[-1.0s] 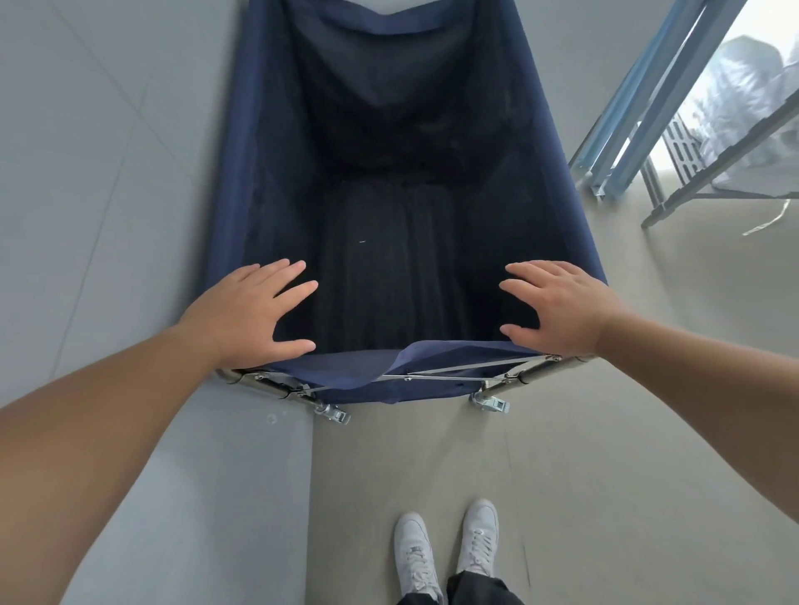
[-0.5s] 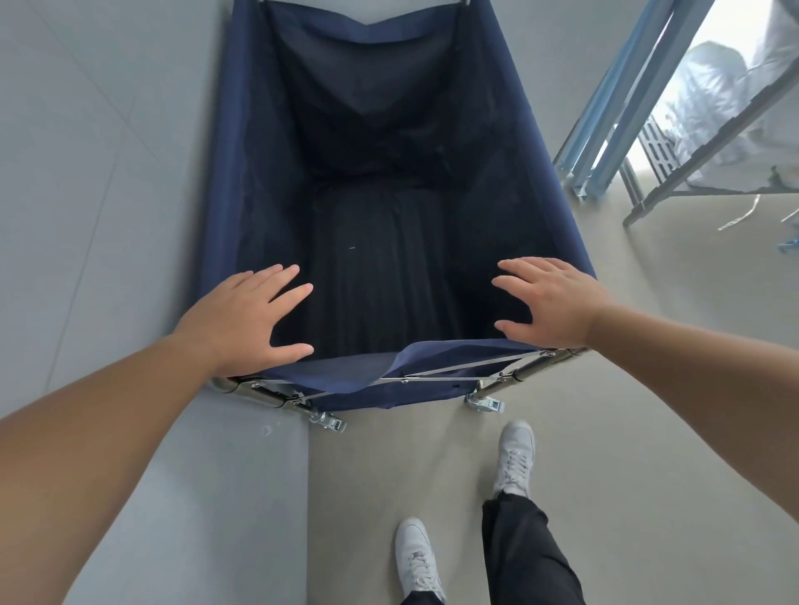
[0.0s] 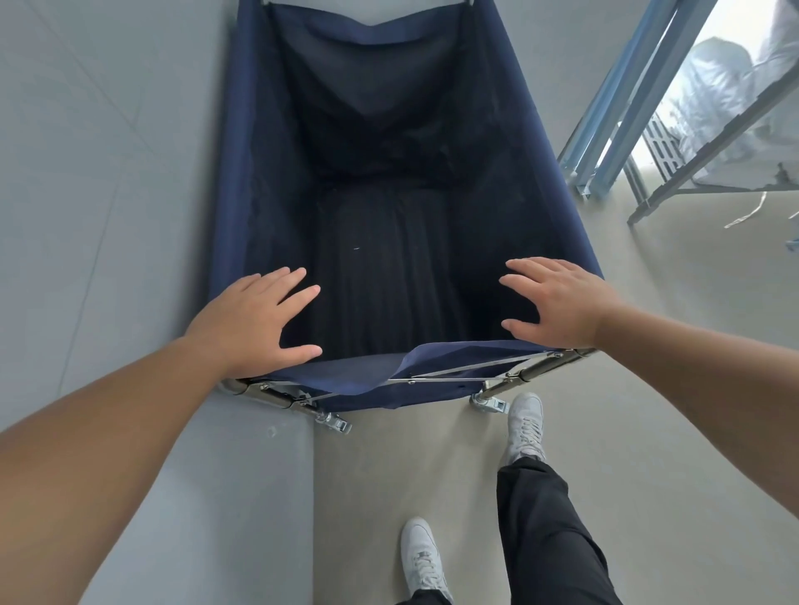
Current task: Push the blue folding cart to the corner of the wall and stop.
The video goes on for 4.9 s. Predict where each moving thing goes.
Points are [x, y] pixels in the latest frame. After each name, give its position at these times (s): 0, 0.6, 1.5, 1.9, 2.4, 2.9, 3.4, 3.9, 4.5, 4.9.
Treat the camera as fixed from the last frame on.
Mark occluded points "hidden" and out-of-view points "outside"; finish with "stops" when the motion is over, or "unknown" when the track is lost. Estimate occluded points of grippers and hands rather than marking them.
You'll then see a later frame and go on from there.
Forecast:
blue folding cart: [390, 205] [392, 203] [395, 200] [395, 202] [408, 203] [397, 204] [404, 207] [407, 202] stops

